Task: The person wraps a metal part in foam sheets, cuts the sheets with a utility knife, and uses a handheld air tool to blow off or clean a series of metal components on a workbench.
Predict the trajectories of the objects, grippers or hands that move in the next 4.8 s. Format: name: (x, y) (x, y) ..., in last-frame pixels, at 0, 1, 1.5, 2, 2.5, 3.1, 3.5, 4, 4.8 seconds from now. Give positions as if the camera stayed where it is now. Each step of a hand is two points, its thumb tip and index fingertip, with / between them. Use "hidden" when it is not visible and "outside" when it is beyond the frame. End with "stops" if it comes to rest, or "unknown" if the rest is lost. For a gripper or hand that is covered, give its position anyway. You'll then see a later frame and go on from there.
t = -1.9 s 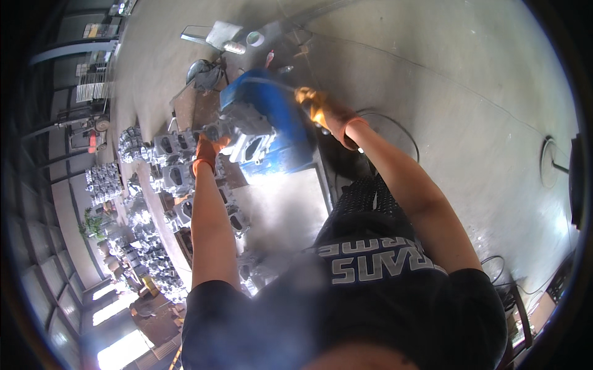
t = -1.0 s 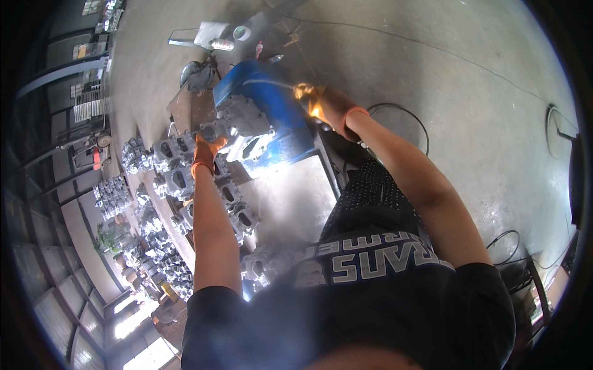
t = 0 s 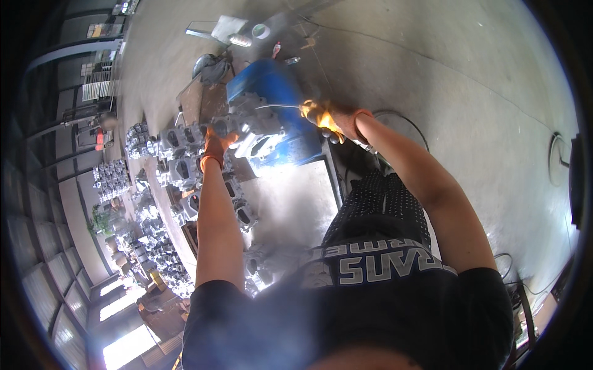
cast aluminum engine part: (250, 127) (251, 129) (251, 129) (255, 136) (255, 140) (258, 134) stops
yellow air blow gun: (319, 116) (344, 137) (345, 136) (355, 126) (347, 138) (338, 112) (336, 113) (331, 121) (344, 145)
right hand: (309, 117)/(312, 119) (342, 142)/(339, 139) (344, 141)/(334, 133) (353, 142)/(354, 128) (344, 134)/(345, 127) (331, 118)/(331, 121) (331, 126)/(325, 117) (328, 128)/(320, 118) (346, 146)/(339, 142)

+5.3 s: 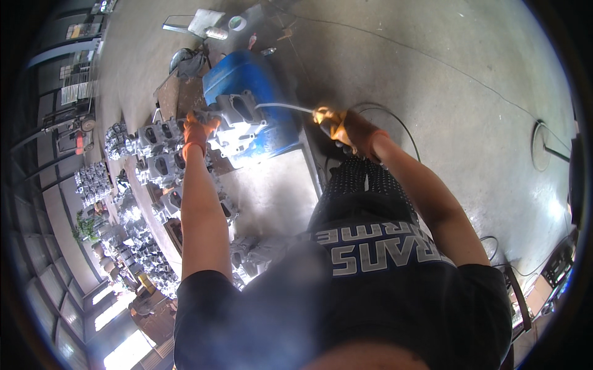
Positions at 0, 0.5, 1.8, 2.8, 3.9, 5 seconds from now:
yellow air blow gun: (331, 123) (331, 126) (331, 133) (331, 108) (327, 126) (310, 95)
left hand: (216, 122)/(190, 110) (224, 108)/(200, 96) (218, 122)/(192, 112) (211, 122)/(189, 124) (210, 141)/(198, 115) (217, 133)/(192, 120)
right hand: (327, 134)/(319, 126) (321, 130)/(316, 123) (330, 143)/(326, 134) (325, 115)/(318, 115) (320, 125)/(319, 131) (299, 94)/(301, 105)

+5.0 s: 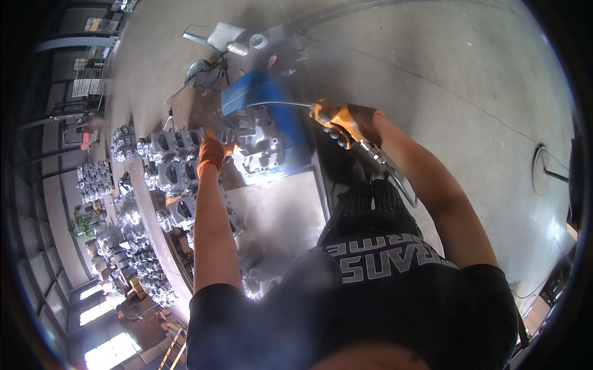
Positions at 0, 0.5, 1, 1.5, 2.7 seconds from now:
yellow air blow gun: (334, 118) (337, 113) (323, 122) (327, 132) (332, 145)
right hand: (324, 117)/(324, 127) (322, 110)/(324, 122) (310, 122)/(309, 126) (318, 132)/(321, 140) (334, 152)/(337, 142)

